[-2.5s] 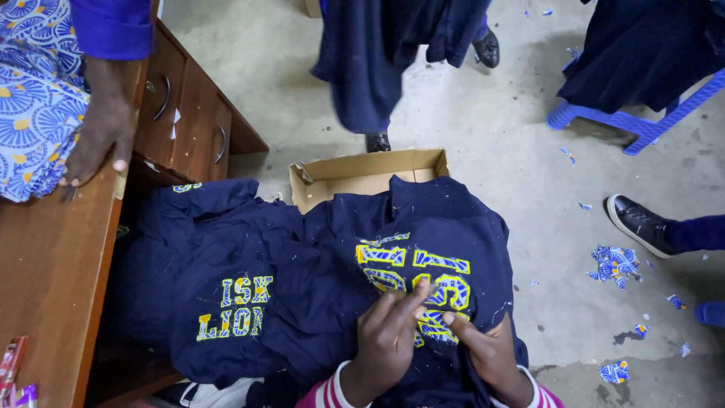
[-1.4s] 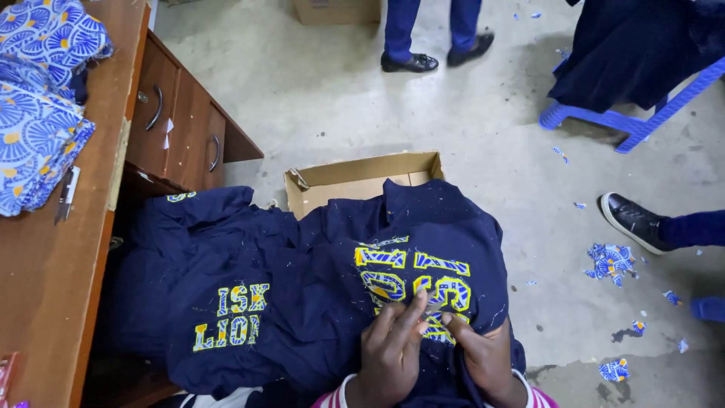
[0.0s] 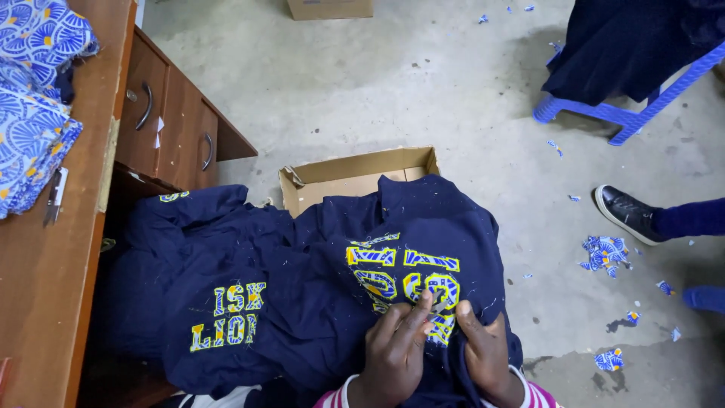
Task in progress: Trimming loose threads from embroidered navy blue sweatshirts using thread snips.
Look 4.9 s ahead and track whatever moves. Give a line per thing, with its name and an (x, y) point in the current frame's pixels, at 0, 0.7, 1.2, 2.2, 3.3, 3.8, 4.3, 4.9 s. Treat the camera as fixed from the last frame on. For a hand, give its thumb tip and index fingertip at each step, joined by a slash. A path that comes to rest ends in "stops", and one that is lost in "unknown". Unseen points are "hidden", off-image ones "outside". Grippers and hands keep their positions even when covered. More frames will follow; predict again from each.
red-handled thread snips: (432, 314) (439, 323) (443, 321) (402, 311) (422, 327) stops
left hand: (427, 325)/(430, 294) (436, 329)/(440, 300) (436, 326)/(448, 300) (417, 321)/(407, 280) (418, 338)/(422, 308) (413, 339)/(413, 312) stops
right hand: (463, 300)/(443, 278) (485, 288)/(453, 282) (476, 291)/(460, 309) (459, 303)/(446, 284) (468, 293)/(453, 279) (476, 303)/(458, 288) (478, 314)/(465, 296) (478, 295)/(453, 297)

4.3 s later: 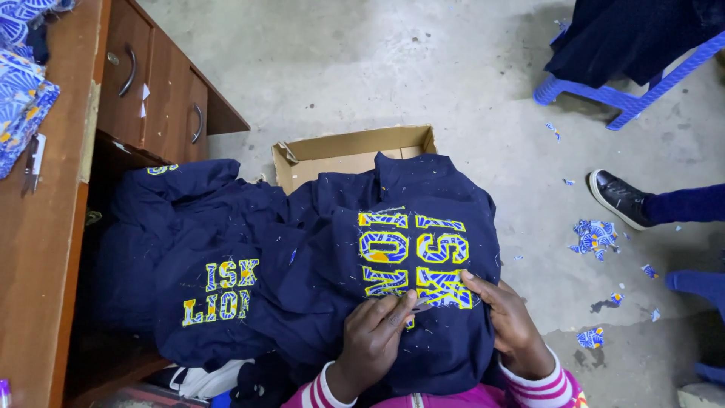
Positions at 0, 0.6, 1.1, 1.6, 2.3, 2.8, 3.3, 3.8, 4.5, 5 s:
red-handled thread snips: (415, 308) (417, 308) (419, 308) (420, 308) (422, 310) (424, 312) stops
left hand: (408, 314)/(414, 292) (406, 316)/(412, 292) (408, 316)/(414, 294) (408, 315)/(415, 293) (406, 318)/(416, 295) (405, 323)/(420, 300) (406, 325)/(422, 300) stops
right hand: (473, 296)/(461, 278) (474, 277)/(449, 278) (476, 276)/(449, 276) (475, 277)/(450, 279) (479, 288)/(466, 289) (477, 290)/(459, 281) (472, 310)/(468, 283) (479, 294)/(462, 282) stops

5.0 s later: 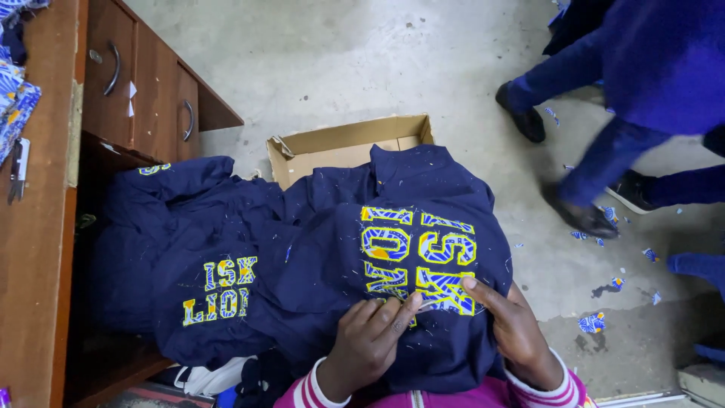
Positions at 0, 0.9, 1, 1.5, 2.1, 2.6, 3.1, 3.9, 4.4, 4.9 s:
red-handled thread snips: (423, 308) (424, 304) (426, 303) (427, 304) (426, 304) (427, 304) (428, 306) (414, 300) (425, 323) (349, 305)
navy sweatshirt with ISK LIONS lettering: (411, 267) (409, 267) (408, 267) (407, 268) (406, 270) (407, 269) (407, 270) (405, 266) (407, 262) (393, 221)
left hand: (401, 322)/(417, 296) (402, 322)/(419, 290) (403, 321)/(420, 291) (403, 323)/(419, 292) (406, 324)/(420, 293) (403, 326)/(419, 292) (406, 324)/(422, 292) (398, 314)/(408, 284) (426, 337)/(423, 304) (365, 308)/(350, 279)
right hand: (470, 284)/(453, 262) (440, 314)/(435, 277) (440, 310)/(437, 277) (441, 312)/(438, 281) (445, 314)/(438, 287) (445, 315)/(439, 293) (446, 317)/(440, 290) (443, 310)/(437, 274) (455, 278)/(436, 270) (458, 162)/(439, 162)

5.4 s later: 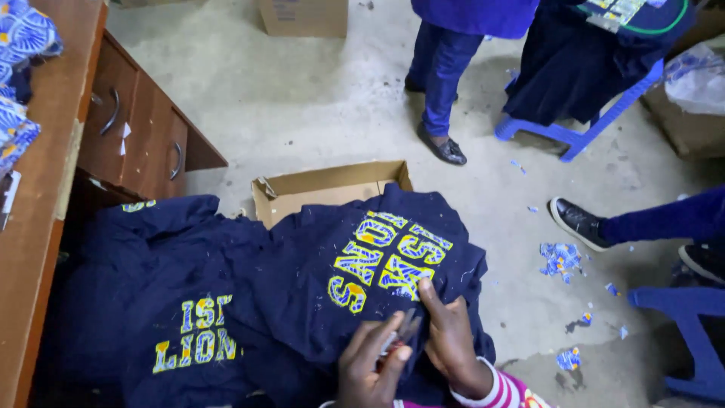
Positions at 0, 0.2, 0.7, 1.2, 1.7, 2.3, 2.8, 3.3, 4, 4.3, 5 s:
red-handled thread snips: (398, 337) (401, 331) (398, 326) (398, 327) (397, 324) (397, 324) (396, 328) (392, 329) (384, 330) (385, 331) (376, 331)
navy sweatshirt with ISK LIONS lettering: (385, 272) (382, 275) (386, 277) (386, 276) (383, 277) (383, 277) (383, 277) (377, 280) (370, 283) stops
left hand: (403, 350)/(400, 317) (407, 345)/(401, 315) (403, 340)/(394, 314) (402, 342)/(394, 316) (396, 338)/(393, 312) (396, 338)/(392, 313) (398, 342)/(392, 314) (397, 345)/(384, 320) (390, 346)/(380, 321) (392, 347)/(380, 321) (386, 344)/(372, 321)
right hand: (424, 282)/(409, 271) (425, 285)/(410, 270) (425, 292)/(416, 272) (426, 294)/(418, 273) (426, 296)/(417, 298) (426, 297)/(418, 306) (423, 298)/(414, 286) (412, 304)/(402, 306) (405, 304)/(397, 315) (405, 304)/(395, 302) (400, 307)/(393, 329)

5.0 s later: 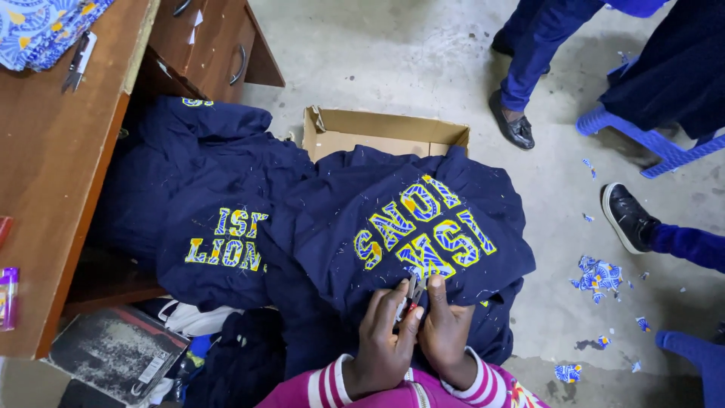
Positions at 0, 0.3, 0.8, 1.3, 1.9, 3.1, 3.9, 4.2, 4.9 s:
red-handled thread snips: (411, 297) (409, 294) (407, 292) (385, 283) (385, 274) (417, 277) (445, 274) stops
navy sweatshirt with ISK LIONS lettering: (409, 247) (406, 246) (403, 246) (406, 245) (406, 245) (424, 250) (431, 254) stops
left hand: (418, 312)/(411, 286) (417, 310)/(408, 284) (413, 308)/(404, 282) (412, 289)/(402, 270) (404, 279)/(400, 252) (407, 286)/(420, 263) (434, 277)/(445, 264) (440, 271)/(444, 265) (442, 265)/(448, 264)
right hand: (438, 279)/(423, 298) (435, 281)/(423, 308) (430, 282)/(421, 301) (430, 289)/(422, 279) (434, 277)/(424, 260) (451, 280)/(453, 276) (465, 288)/(466, 282) stops

